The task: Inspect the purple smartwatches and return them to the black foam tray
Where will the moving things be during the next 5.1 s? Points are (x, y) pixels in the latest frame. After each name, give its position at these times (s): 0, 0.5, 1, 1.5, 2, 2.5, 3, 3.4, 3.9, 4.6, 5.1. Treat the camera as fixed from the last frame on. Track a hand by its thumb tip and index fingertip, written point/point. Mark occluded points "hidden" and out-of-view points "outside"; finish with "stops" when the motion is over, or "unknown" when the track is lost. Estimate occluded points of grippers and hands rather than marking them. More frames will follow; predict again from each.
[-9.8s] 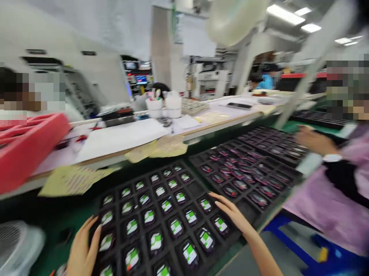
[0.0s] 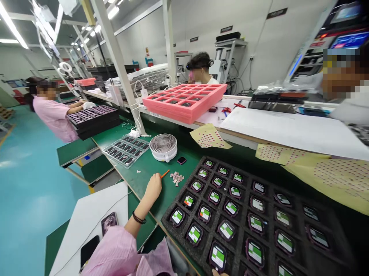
orange stick tool: (164, 175) (215, 249) (261, 242) (234, 160) (228, 163) (235, 169) (245, 178) (244, 191) (254, 180) (259, 175) (252, 176)
purple smartwatch: (209, 163) (209, 163) (209, 163) (209, 163) (209, 159) (209, 160) (212, 158) (221, 163) (222, 159) (222, 163) (222, 163)
purple smartwatch: (223, 170) (223, 170) (223, 170) (223, 170) (221, 165) (220, 164) (230, 175) (235, 185) (244, 174) (243, 176) (236, 175)
left hand: (159, 179)/(162, 180) (207, 244)/(205, 246) (203, 183)/(207, 184) (204, 160)/(209, 157) (205, 162)/(211, 156) (205, 165)/(211, 155) (209, 164)/(212, 154) (222, 173)/(220, 159) (223, 168)/(224, 153) (224, 160)/(225, 156) (224, 160)/(225, 157)

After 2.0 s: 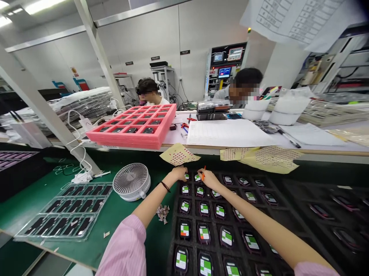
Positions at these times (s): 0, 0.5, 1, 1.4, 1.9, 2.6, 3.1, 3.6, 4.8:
orange stick tool: (204, 173) (213, 179) (228, 188) (234, 202) (234, 186) (238, 182) (234, 186) stops
purple smartwatch: (186, 176) (187, 176) (190, 175) (200, 178) (201, 175) (204, 179) stops
purple smartwatch: (198, 177) (197, 176) (212, 187) (221, 196) (222, 181) (224, 185) (218, 186) (218, 187) (220, 184)
left hand: (185, 182)/(187, 173) (186, 185)/(187, 172) (190, 183)/(189, 172) (207, 190)/(199, 175) (207, 185)/(201, 169) (207, 179)/(204, 173) (207, 179)/(205, 173) (206, 178)/(205, 173) (206, 176)/(206, 174)
right hand: (198, 173)/(196, 172) (199, 172)/(195, 173) (212, 183)/(209, 183) (217, 205)/(218, 190) (220, 185)/(221, 176) (226, 182)/(222, 178) (223, 189)/(218, 179) (224, 186)/(217, 179) (222, 191)/(220, 179)

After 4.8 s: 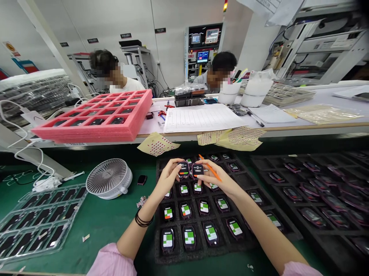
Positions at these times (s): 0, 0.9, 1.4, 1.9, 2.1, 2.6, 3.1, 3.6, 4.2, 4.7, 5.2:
orange stick tool: (211, 169) (228, 160) (209, 166) (210, 167) (210, 166) (210, 168) (210, 168) (211, 167) (209, 169) (213, 167) (209, 169)
purple smartwatch: (198, 169) (215, 164) (198, 166) (199, 169) (200, 170) (198, 172) (198, 172) (200, 172) (197, 172) (202, 172) (198, 173)
right hand: (198, 176)/(197, 165) (221, 178)/(210, 157) (199, 172)/(196, 161) (199, 169)/(197, 164) (199, 169)/(197, 165) (199, 169)/(196, 165) (199, 170)/(197, 165) (200, 168)/(197, 166) (197, 174)/(195, 166) (202, 165)/(199, 165) (196, 178)/(196, 166)

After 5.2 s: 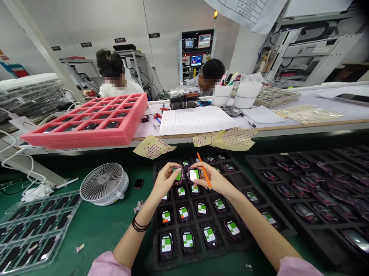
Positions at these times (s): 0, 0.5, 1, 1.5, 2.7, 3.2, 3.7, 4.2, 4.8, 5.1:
orange stick tool: (205, 171) (209, 168) (207, 168) (208, 167) (201, 175) (206, 175) (205, 178) (210, 170) (231, 188) (231, 187)
purple smartwatch: (177, 175) (180, 172) (180, 171) (178, 170) (186, 180) (191, 178) (191, 181) (191, 182) (187, 178) (188, 180)
left hand: (182, 169)/(181, 168) (183, 170)/(183, 165) (182, 169)/(182, 164) (180, 167)/(180, 162) (187, 184)/(192, 172) (190, 182)/(196, 170) (192, 186)/(198, 172) (190, 186)/(195, 171) (185, 187)/(190, 168) (186, 187)/(192, 169)
right hand: (192, 180)/(191, 169) (196, 168)/(197, 168) (194, 171)/(195, 166) (194, 174)/(196, 166) (190, 174)/(187, 170) (197, 182)/(187, 172) (196, 186)/(188, 174) (202, 171)/(195, 162) (222, 179)/(204, 186) (222, 177)/(203, 186)

